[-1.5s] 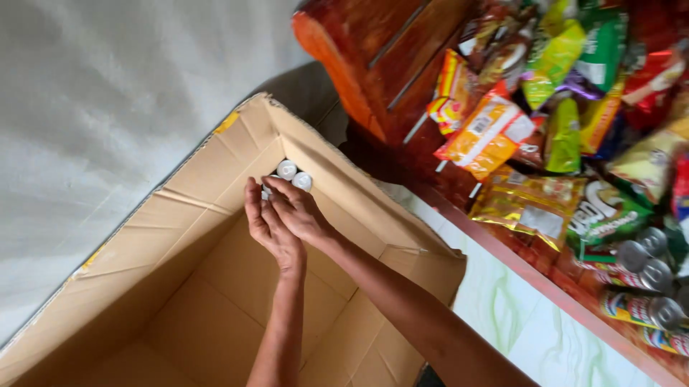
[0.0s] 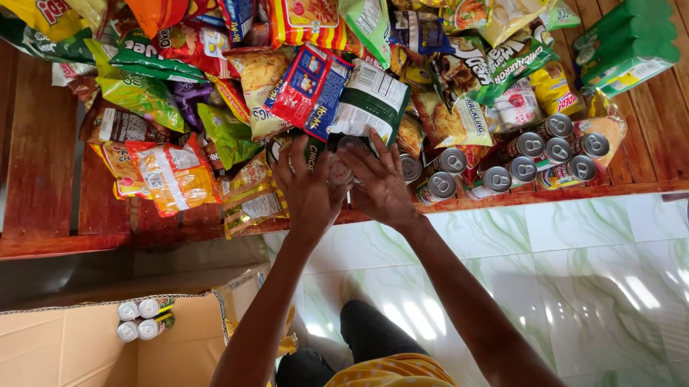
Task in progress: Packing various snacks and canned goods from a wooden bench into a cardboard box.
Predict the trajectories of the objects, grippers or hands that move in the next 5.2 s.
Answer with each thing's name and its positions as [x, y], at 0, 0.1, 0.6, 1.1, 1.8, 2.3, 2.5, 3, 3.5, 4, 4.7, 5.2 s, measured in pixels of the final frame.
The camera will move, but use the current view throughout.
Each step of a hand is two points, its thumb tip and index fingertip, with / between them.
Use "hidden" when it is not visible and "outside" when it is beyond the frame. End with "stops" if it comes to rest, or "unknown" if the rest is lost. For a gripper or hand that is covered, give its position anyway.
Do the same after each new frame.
pull-tab can with brown, green and orange label: [340, 169] [333, 160] [335, 160] [299, 147] outside outside outside [149, 312] [176, 288] [173, 281] [161, 292] [161, 292]
left hand: [348, 187]/[331, 152] [347, 176]/[322, 145] [312, 156]/[297, 133] [289, 158]/[293, 143] outside outside outside [143, 323]/[143, 318] [169, 302]/[169, 294] [174, 290]/[170, 284] [92, 337]/[80, 332] [157, 210]/[96, 187]
right hand: [357, 190]/[342, 154] [350, 187]/[342, 144] [327, 182]/[335, 135] [308, 175]/[318, 125] outside outside [0, 386]/outside [147, 309]/[139, 302] [180, 285]/[177, 279] [177, 288]/[173, 279] [112, 321]/[112, 320] [188, 176]/[203, 122]

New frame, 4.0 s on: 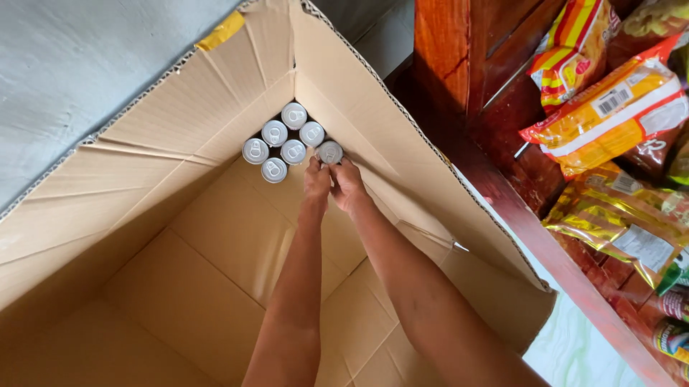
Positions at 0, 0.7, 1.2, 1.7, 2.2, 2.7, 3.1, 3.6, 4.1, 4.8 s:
left hand: [328, 166]/[325, 154] [321, 171]/[306, 147] outside outside outside outside outside outside outside outside
right hand: [331, 166]/[331, 153] [306, 155]/[297, 150] outside outside outside outside outside outside outside outside

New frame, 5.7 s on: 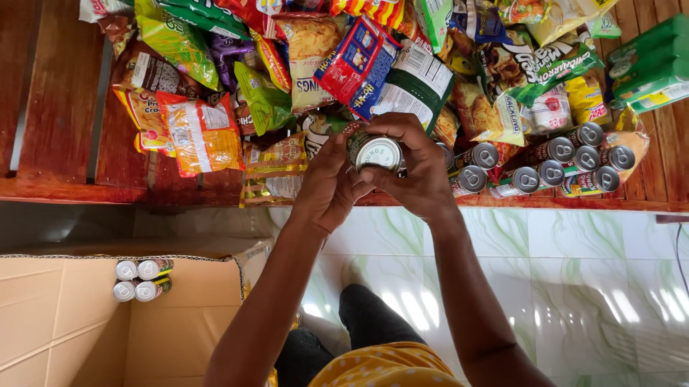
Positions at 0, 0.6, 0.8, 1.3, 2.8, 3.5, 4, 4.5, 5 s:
pull-tab can with green and red label: [374, 152] [373, 137] [380, 149] [263, 160] [156, 276] [171, 261] [168, 268] stops
left hand: [336, 136]/[353, 129] [388, 162]/[350, 108] [407, 157]/[386, 124] [244, 159]/[258, 123] [148, 285]/[146, 279] [176, 265]/[169, 265] [164, 276]/[160, 277] [11, 291]/outside [331, 159]/[323, 121]
right hand: [363, 175]/[365, 129] [411, 131]/[387, 109] [411, 136]/[395, 129] [311, 148]/[293, 120] [164, 267]/[163, 260] [182, 259]/[181, 253] [184, 261]/[186, 249] [44, 268]/[17, 245] [360, 146]/[375, 92]

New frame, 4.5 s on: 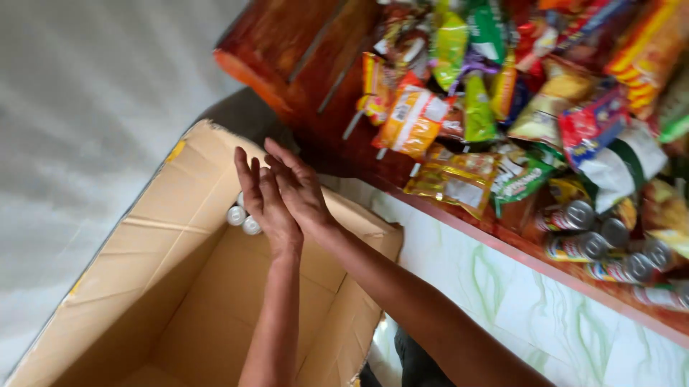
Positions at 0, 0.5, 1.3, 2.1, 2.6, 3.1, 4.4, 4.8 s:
pull-tab can with dark red label: [568, 216] [568, 216] [550, 219] [587, 184] [564, 166] [417, 131] [264, 237] [264, 231]
left hand: [264, 174]/[241, 153] [594, 190]/[603, 158] [571, 239]/[592, 207] [622, 200]/[645, 155] [571, 169]/[583, 140] [406, 149]/[402, 117] [257, 241]/[252, 235] [260, 238]/[255, 235]
right hand: [274, 169]/[269, 143] [619, 192]/[677, 154] [583, 240]/[603, 223] [628, 204]/[637, 178] [610, 187]/[612, 153] [441, 152]/[444, 112] [272, 235]/[268, 233] [271, 233]/[273, 226]

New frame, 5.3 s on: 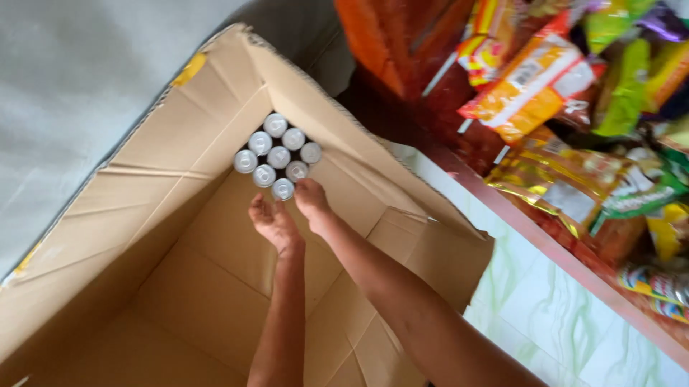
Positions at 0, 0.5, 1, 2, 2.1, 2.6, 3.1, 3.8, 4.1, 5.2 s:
pull-tab can with yellow, blue and red label: [651, 282] [651, 282] [630, 280] [601, 253] [595, 248] [621, 244] [683, 215] [504, 117] [331, 155] [324, 183]
left hand: [279, 200]/[262, 193] [586, 202]/[602, 176] outside [688, 301]/outside [667, 282]/[684, 251] outside outside [574, 160]/[564, 95] [329, 198]/[306, 154] [318, 187]/[311, 180]
right hand: [295, 188]/[293, 186] [606, 203]/[665, 154] outside outside [688, 296]/outside outside outside [603, 160]/[597, 94] [375, 184]/[363, 139] [334, 183]/[331, 177]

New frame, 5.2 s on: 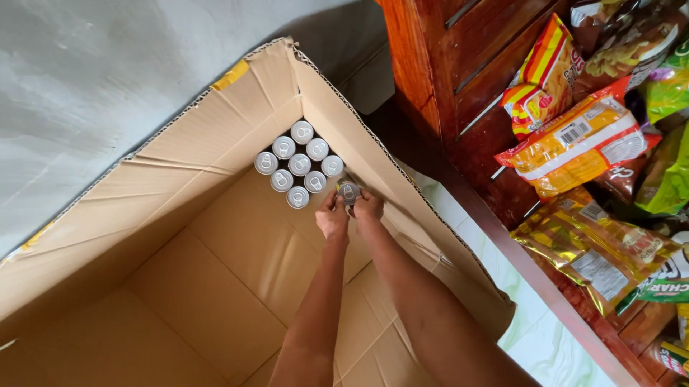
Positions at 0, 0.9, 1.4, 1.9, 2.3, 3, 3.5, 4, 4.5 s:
left hand: [342, 196]/[337, 188] [338, 202]/[333, 185] outside outside outside outside outside outside outside
right hand: [358, 195]/[356, 188] [338, 198]/[336, 182] outside outside outside outside outside outside outside

